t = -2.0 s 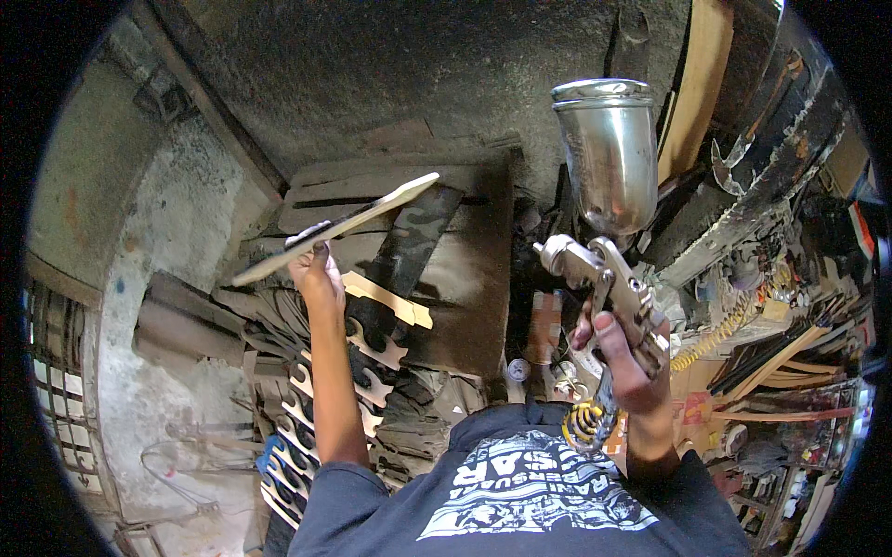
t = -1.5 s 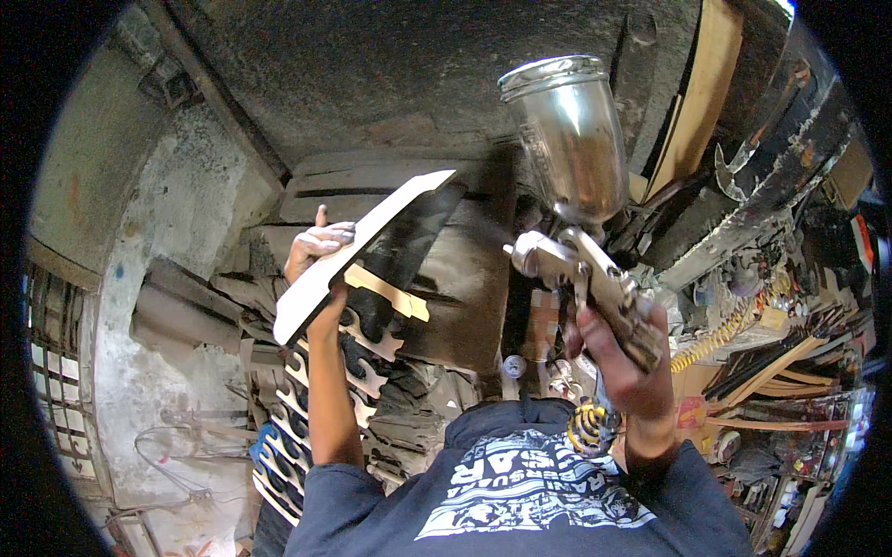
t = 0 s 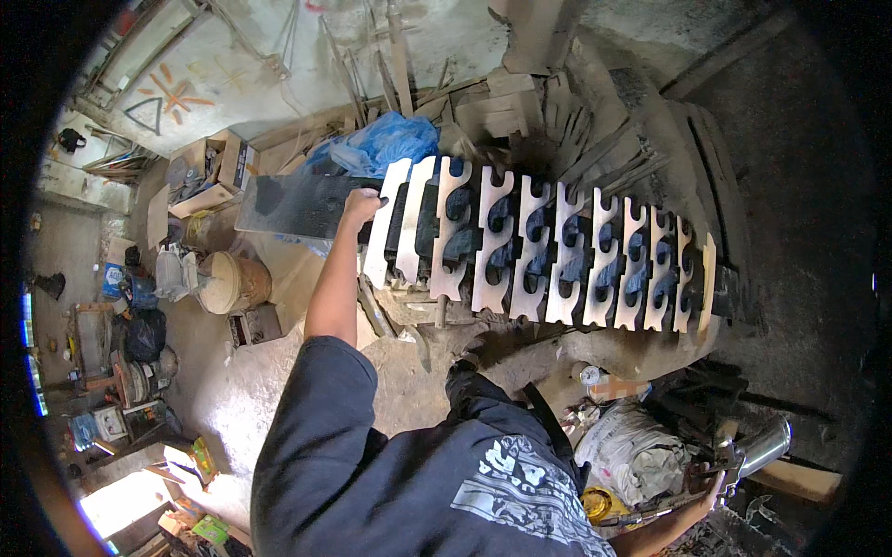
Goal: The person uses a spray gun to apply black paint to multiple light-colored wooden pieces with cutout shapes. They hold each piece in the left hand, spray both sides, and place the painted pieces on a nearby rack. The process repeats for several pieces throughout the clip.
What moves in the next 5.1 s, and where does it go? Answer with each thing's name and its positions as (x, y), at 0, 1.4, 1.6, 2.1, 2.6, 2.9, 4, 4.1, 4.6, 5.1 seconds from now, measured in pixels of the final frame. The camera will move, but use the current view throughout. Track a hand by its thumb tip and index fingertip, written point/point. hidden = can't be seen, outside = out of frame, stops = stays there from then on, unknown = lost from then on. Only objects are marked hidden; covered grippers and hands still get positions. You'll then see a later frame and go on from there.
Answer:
metal spray gun with cup: (732, 471) (751, 489) (743, 499) (747, 497) (799, 478) (813, 471) (794, 487) (791, 490) (799, 454) (813, 475)
light wooden slat with shaped ends: (381, 221) (474, 254) stops
light wooden slat with shaped ends: (708, 281) (703, 285) (691, 276) (737, 268) (810, 315) (820, 328) (814, 344) (813, 332) (811, 343) (807, 349)
yellow coiled air hose: (599, 504) (698, 508) (696, 510) (695, 510) (758, 501) (771, 507) (760, 514) (753, 513) (749, 507) (759, 501)
left hand: (386, 200)/(380, 197) (694, 319)/(693, 290) (684, 308)/(682, 279) (721, 267)/(718, 261) (798, 293)/(795, 298) (810, 306)/(807, 310) (796, 347)/(794, 344) (788, 331)/(791, 329) (789, 332)/(799, 330) (782, 336)/(789, 337)
right hand: (712, 479)/(721, 465) (736, 500)/(735, 492) (732, 505)/(728, 499) (734, 508)/(729, 498) (784, 481)/(784, 478) (799, 481)/(796, 478) (778, 506)/(779, 487) (779, 505)/(777, 485) (778, 469)/(778, 465) (801, 477)/(799, 468)

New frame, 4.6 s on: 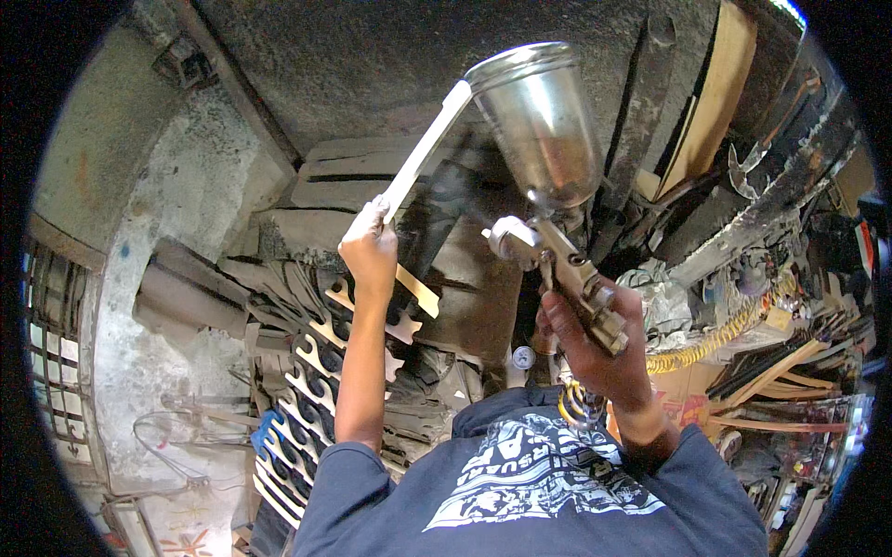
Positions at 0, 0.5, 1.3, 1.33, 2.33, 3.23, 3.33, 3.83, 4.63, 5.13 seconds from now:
metal spray gun with cup: (555, 220) (640, 147) (600, 258) (608, 256) (544, 233) (557, 225) (563, 216) (614, 201) (606, 218) (637, 177)
light wooden slat with shaped ends: (424, 150) (431, 162) (360, 209) (358, 207) (427, 218) (401, 161) (403, 161) (382, 184) (414, 192) (414, 233)
yellow coiled air hose: (578, 404) (598, 361) (624, 421) (622, 423) (558, 397) (591, 404) (588, 402) (607, 391) (614, 403) (640, 367)
left hand: (383, 220)/(380, 201) (378, 243)/(375, 234) (297, 247)/(296, 250) (302, 248)/(301, 251) (362, 182)/(365, 167) (352, 199)/(355, 199) (351, 200)/(354, 200) (331, 205)/(333, 208) (372, 228)/(359, 233) (349, 277)/(331, 287)
right hand: (542, 309)/(545, 296) (622, 202)/(607, 198) (607, 354)/(605, 323) (611, 351)/(611, 316) (531, 301)/(527, 287) (547, 307)/(561, 291) (554, 301)/(562, 289) (597, 299)/(617, 263) (601, 315)/(623, 269) (636, 236)/(623, 245)

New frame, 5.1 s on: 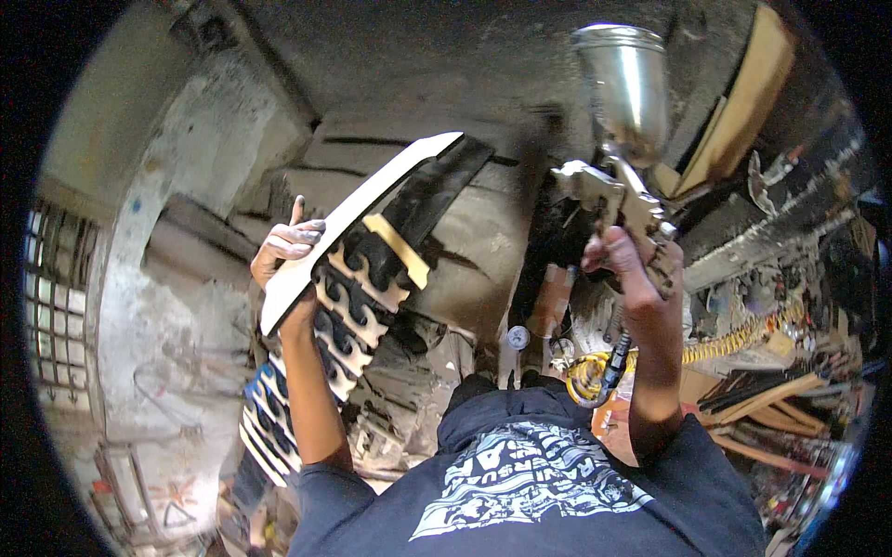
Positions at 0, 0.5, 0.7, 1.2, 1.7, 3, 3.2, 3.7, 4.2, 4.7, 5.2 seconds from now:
metal spray gun with cup: (620, 167) (546, 285) (512, 331) (438, 516) (520, 508) (700, 304) (692, 302) (706, 214) (629, 116) (607, 124) (534, 166)
light wooden slat with shaped ends: (351, 213) (266, 472) (265, 525) (249, 482) (250, 469) (241, 460) stops
light wooden slat with shaped ends: (397, 248) (397, 248) (397, 248) (397, 248) (397, 248) (389, 227) (391, 188) (422, 70) (404, 101) stops
yellow coiled air hose: (592, 379) (525, 436) (501, 464) (450, 531) (466, 521) (595, 399) (586, 394) (606, 386) (570, 352) (563, 380) (538, 408)
left hand: (313, 247)/(297, 255) (253, 485)/(258, 485) (253, 521)/(257, 521) (252, 452)/(257, 455) (253, 444)/(252, 452) (410, 251)/(395, 244) (379, 237)/(377, 228) (354, 146)/(362, 145) (345, 162)/(351, 161) (340, 175)/(346, 173) (351, 163)/(362, 158)
right hand: (610, 233)/(596, 241) (554, 311)/(537, 312) (516, 372)/(506, 362) (426, 482)/(442, 463) (484, 489)/(505, 471) (684, 350)/(671, 330) (670, 348)/(660, 327) (654, 308)/(643, 276) (580, 196)/(584, 196) (579, 210)/(573, 217) (524, 276)/(528, 267)

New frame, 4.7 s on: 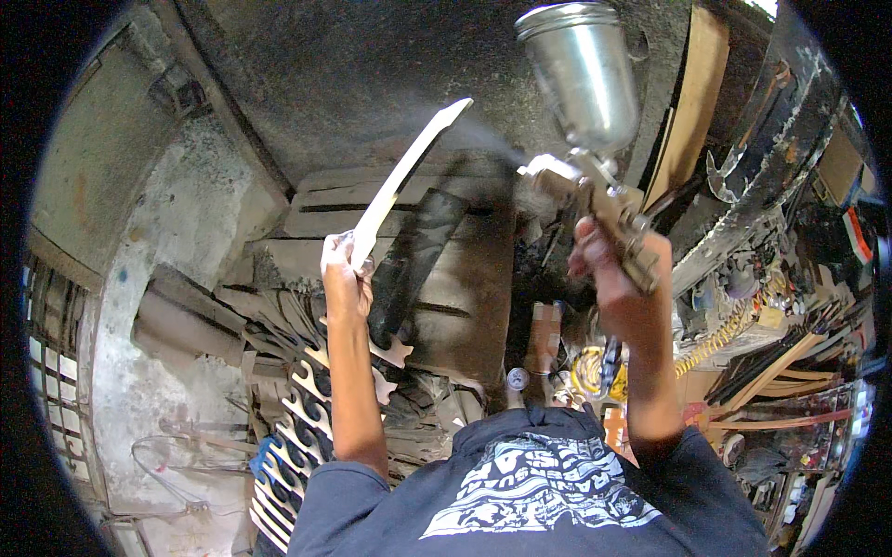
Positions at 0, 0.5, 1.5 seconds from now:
metal spray gun with cup: (592, 160) (541, 203) (537, 247)
yellow coiled air hose: (596, 373) (582, 403) (578, 428)
left hand: (346, 235)/(351, 233) (355, 223)/(364, 218) (380, 245)/(377, 232)
right hand: (583, 232)/(576, 240) (547, 294)/(548, 287) (540, 332)/(538, 317)

